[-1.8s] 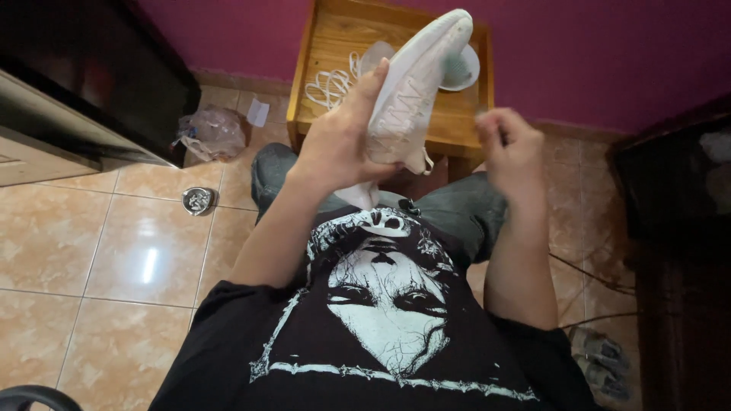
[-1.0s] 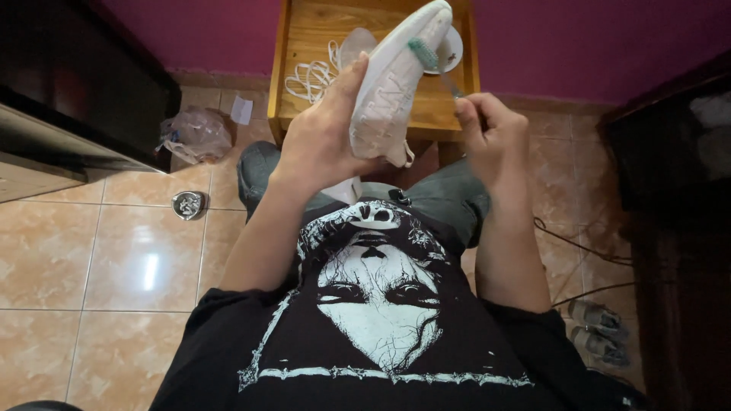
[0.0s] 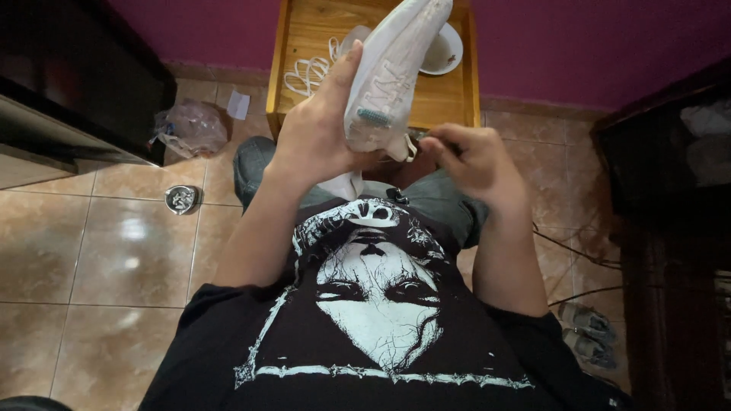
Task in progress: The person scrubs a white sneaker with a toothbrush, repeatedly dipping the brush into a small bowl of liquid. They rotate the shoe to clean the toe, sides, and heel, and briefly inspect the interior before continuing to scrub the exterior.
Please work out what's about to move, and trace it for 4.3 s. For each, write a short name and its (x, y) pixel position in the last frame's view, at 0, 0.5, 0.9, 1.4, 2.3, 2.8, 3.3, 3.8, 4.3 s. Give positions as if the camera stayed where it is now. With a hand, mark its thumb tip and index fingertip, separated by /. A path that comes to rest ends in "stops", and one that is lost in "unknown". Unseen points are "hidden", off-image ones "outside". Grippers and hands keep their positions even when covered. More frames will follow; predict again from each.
green toothbrush: (409, 130) (435, 101) (431, 104) (436, 108) (461, 82) (436, 109) (436, 105) (438, 101) (434, 108)
right hand: (424, 147)/(424, 145) (445, 117)/(442, 127) (442, 118)/(443, 132) (445, 121)/(447, 132) (474, 97)/(464, 109) (444, 123)/(441, 130) (432, 125)/(443, 130) (453, 110)/(445, 128) (449, 118)/(443, 133)

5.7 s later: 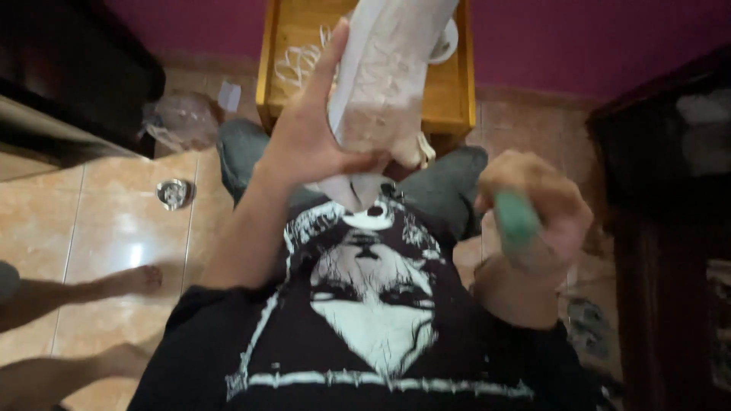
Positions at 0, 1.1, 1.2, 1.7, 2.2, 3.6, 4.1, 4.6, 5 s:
white sneaker: (383, 86) (389, 93) (389, 92) (382, 89) (380, 97) (386, 97) (383, 89) (370, 80) (361, 76)
green toothbrush: (512, 211) (436, 94) (483, 57) (415, 105) (418, 108) (447, 84) (414, 121) (454, 78) (430, 116)
left hand: (392, 158)/(339, 28) (383, 162)/(359, 40) (382, 167)/(362, 46) (369, 159)/(351, 42) (378, 161)/(352, 47) (379, 163)/(359, 47) (380, 156)/(349, 43) (374, 145)/(323, 24) (347, 121)/(314, 18)
right hand: (514, 219)/(512, 186) (468, 115)/(451, 100) (492, 86)/(494, 60) (443, 119)/(429, 104) (435, 133)/(426, 111) (467, 106)/(458, 86) (436, 142)/(424, 126) (476, 107)/(465, 89) (447, 142)/(436, 125)

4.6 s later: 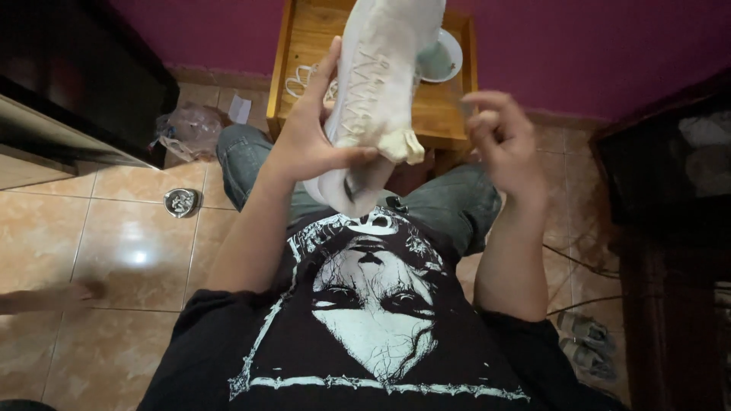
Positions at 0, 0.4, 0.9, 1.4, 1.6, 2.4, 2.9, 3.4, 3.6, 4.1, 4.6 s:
white sneaker: (377, 91) (368, 88) (374, 85) (384, 90) (385, 89) (389, 84) (417, 73) (379, 56) (392, 74) (392, 74) (393, 84)
green toothbrush: (457, 91) (434, 127) (458, 98) (461, 95) (460, 95) (459, 86) (478, 92) (451, 87) (454, 100) (443, 89) (437, 78)
left hand: (380, 153)/(335, 40) (354, 129)/(327, 34) (377, 128)/(316, 42) (387, 145)/(327, 48) (387, 146)/(328, 48) (389, 156)/(326, 48) (419, 303)/(249, 174) unknown
right hand: (478, 119)/(467, 102) (450, 152)/(439, 136) (409, 162)/(421, 124) (410, 154)/(425, 118) (409, 155)/(425, 117) (408, 161)/(420, 119) (440, 142)/(445, 102) (436, 136)/(429, 115) (416, 150)/(427, 116) (400, 140)/(412, 114) (443, 113)/(421, 119)

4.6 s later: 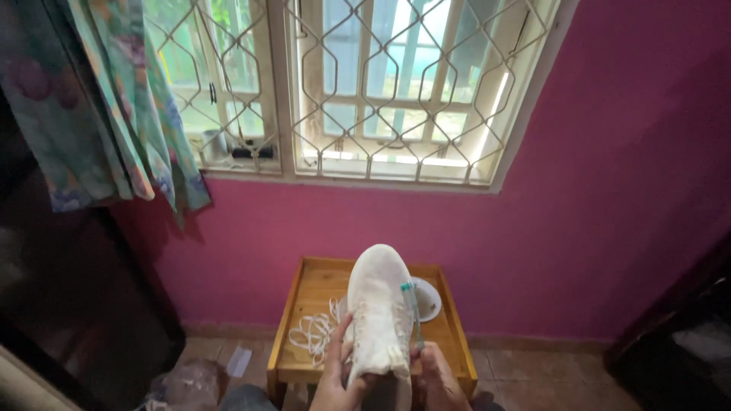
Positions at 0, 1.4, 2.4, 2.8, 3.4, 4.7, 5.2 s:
white sneaker: (380, 331) (363, 343) (367, 334) (368, 338) stops
green toothbrush: (416, 323) (417, 308) (405, 313) (383, 356) (398, 347) (418, 322) (426, 322)
left hand: (372, 375)/(347, 319) (336, 382)/(348, 313) (354, 390)/(346, 313) (354, 393)/(346, 315) stops
right hand: (427, 352)/(410, 360) (432, 333)/(416, 313) (418, 334)/(409, 324) (409, 366)/(404, 361) (429, 363)/(424, 356) (430, 346)/(419, 329) (432, 342)/(421, 325)

